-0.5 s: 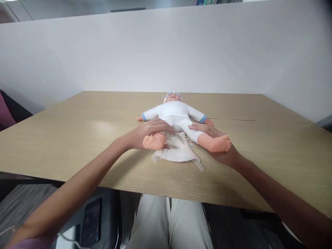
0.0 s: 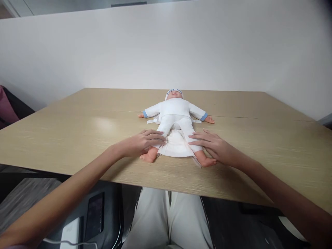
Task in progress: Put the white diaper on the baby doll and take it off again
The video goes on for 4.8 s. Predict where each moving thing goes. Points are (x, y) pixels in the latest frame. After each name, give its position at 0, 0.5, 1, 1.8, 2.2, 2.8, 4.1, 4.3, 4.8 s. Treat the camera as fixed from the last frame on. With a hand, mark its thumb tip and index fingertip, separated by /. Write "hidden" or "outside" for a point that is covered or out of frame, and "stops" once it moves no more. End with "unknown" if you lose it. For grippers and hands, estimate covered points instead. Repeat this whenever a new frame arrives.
white diaper: (176, 141) (173, 136) (174, 117) (174, 123) (173, 127) (173, 126) (172, 127) stops
left hand: (151, 147)/(168, 146) (164, 147)/(163, 145) (169, 102)/(168, 107) (175, 101)/(174, 102) (191, 120)/(188, 117) (190, 123)/(189, 108) (151, 123)/(147, 123) (149, 123)/(145, 124) (163, 112)/(157, 116)
right hand: (205, 145)/(190, 145) (191, 148)/(186, 147) (185, 106)/(183, 110) (196, 125)/(199, 124) (196, 127)/(203, 129) (184, 109)/(191, 116) (158, 117)/(158, 118) (158, 118)/(159, 119) (159, 119)/(163, 109)

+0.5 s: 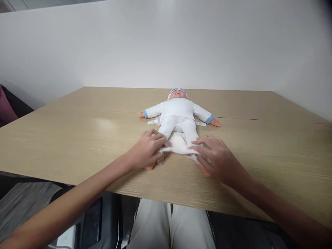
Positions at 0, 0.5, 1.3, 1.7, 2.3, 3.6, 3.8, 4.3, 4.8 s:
white diaper: (178, 141) (178, 118) (177, 125) (177, 129) stops
left hand: (167, 153)/(166, 150) (172, 102)/(170, 108) (179, 102)/(178, 103) (197, 123)/(193, 118) (195, 125)/(194, 108) (152, 124)/(148, 125) (150, 124)/(146, 126) (165, 113)/(159, 118) (152, 115)/(146, 122)
right hand: (197, 154)/(191, 152) (189, 106)/(187, 111) (202, 128)/(205, 126) (201, 129)/(208, 132) (189, 110)/(196, 118) (160, 119)/(160, 120) (160, 120)/(161, 121) (161, 121)/(166, 109) (160, 117)/(161, 110)

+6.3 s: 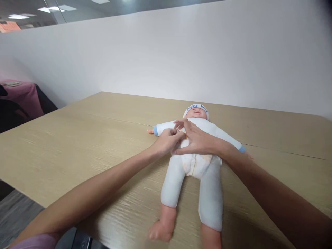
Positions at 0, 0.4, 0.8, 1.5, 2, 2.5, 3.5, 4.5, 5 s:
left hand: (186, 135)/(177, 142) (183, 132)/(183, 140) (192, 135)/(188, 136) (192, 182)/(187, 180) (195, 173)/(182, 174) (192, 172)/(181, 171) (192, 164)/(189, 164) (181, 145)/(186, 135) (181, 156)/(191, 138)
right hand: (173, 153)/(172, 127) (177, 147)/(177, 114) (195, 135)/(200, 139) (208, 197)/(206, 200) (201, 179)/(205, 185) (200, 180)/(204, 175) (206, 171)/(206, 175) (226, 152)/(218, 142) (225, 160)/(210, 137)

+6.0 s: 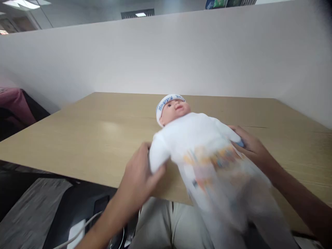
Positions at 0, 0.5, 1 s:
baby doll in white outfit: (210, 163) outside outside
white diaper: (223, 183) outside outside
right hand: (223, 140)/(217, 133) outside/(204, 246) outside

